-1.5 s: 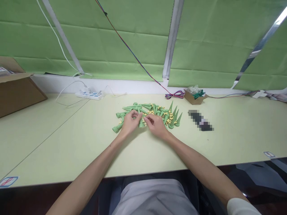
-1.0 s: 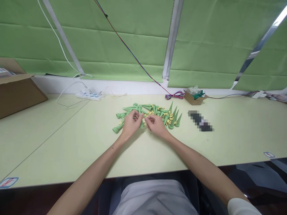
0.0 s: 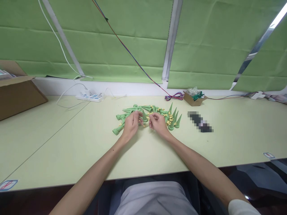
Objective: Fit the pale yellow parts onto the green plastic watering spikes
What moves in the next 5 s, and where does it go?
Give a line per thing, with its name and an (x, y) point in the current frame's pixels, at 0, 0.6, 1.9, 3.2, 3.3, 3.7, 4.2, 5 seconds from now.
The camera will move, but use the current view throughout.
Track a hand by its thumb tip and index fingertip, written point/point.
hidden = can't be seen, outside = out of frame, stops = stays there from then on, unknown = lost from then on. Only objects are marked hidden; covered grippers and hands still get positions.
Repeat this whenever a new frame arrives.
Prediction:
green plastic watering spike: (144, 117) (145, 119) (146, 118) (147, 118) (148, 118) (150, 124) (148, 118) (146, 118)
left hand: (139, 111)/(142, 117) (147, 114)/(146, 125) (145, 112)/(147, 122) (147, 114)/(150, 124) (148, 115)/(151, 124) (152, 120)/(146, 125) (150, 122)/(148, 117) (150, 119)/(146, 124)

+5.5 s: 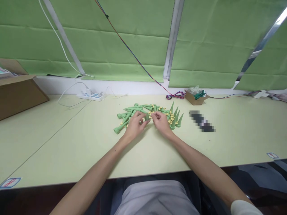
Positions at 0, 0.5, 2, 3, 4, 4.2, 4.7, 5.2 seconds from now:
left hand: (150, 120)/(149, 119) (149, 113)/(149, 124) (151, 118)/(146, 123) (150, 116)/(148, 123) (148, 113)/(148, 122) (149, 115)/(148, 121) (150, 120)/(148, 120) (145, 111)/(146, 123)

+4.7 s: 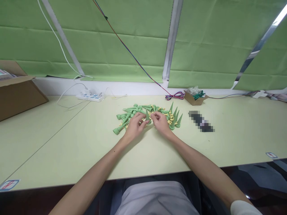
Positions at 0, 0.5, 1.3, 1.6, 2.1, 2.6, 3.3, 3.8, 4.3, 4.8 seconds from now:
green plastic watering spike: (148, 117) (148, 116) (147, 116) (146, 116) (145, 118) (147, 116) (146, 118) (149, 124) (148, 118) (145, 119)
left hand: (149, 120)/(147, 120) (144, 112)/(146, 123) (150, 121)/(146, 119) (150, 121)/(145, 121) (145, 113)/(149, 123) (150, 119)/(150, 121) (146, 113)/(147, 126) (151, 120)/(146, 123) (147, 114)/(146, 117) (146, 112)/(147, 123)

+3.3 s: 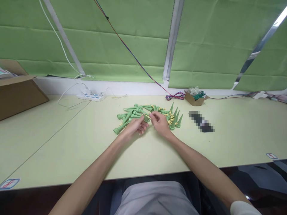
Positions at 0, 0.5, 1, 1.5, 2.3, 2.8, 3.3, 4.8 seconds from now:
green plastic watering spike: (146, 118) (149, 124) (149, 118) (146, 119) (148, 116) (148, 116) (147, 119) (146, 122)
left hand: (146, 113)/(147, 126) (151, 120)/(146, 123) (148, 114)/(146, 117) (146, 112)/(148, 123) (150, 121)/(147, 119) (149, 119)/(149, 115) (147, 114)/(150, 125) (149, 115)/(149, 121)

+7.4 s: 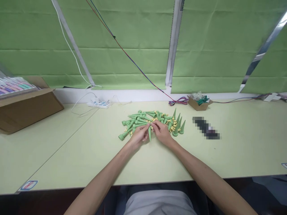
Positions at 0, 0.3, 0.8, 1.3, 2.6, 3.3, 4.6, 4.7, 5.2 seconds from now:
right hand: (152, 124)/(152, 129) (153, 123)/(151, 127) (152, 126)/(147, 123) (151, 126)/(148, 125) (151, 125)/(149, 125) (152, 124)/(150, 125) (151, 124)/(154, 127) stops

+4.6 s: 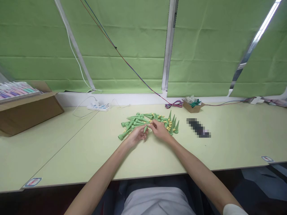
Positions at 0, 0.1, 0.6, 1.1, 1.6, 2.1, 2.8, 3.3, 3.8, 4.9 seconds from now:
green plastic watering spike: (146, 129) (146, 129) (146, 128) (149, 128) (150, 124) (148, 126) stops
left hand: (148, 124)/(149, 128) (148, 124)/(149, 128) (149, 124)/(148, 129) (151, 129)/(148, 126) (147, 122)/(148, 132) (148, 124)/(151, 134) (151, 128)/(148, 133) (149, 127)/(149, 127) (147, 122)/(146, 134) (153, 130)/(150, 126)
right hand: (148, 125)/(151, 128) (149, 125)/(151, 128) (149, 124)/(153, 129) (152, 121)/(155, 128) (154, 119)/(156, 126) (151, 122)/(154, 128) stops

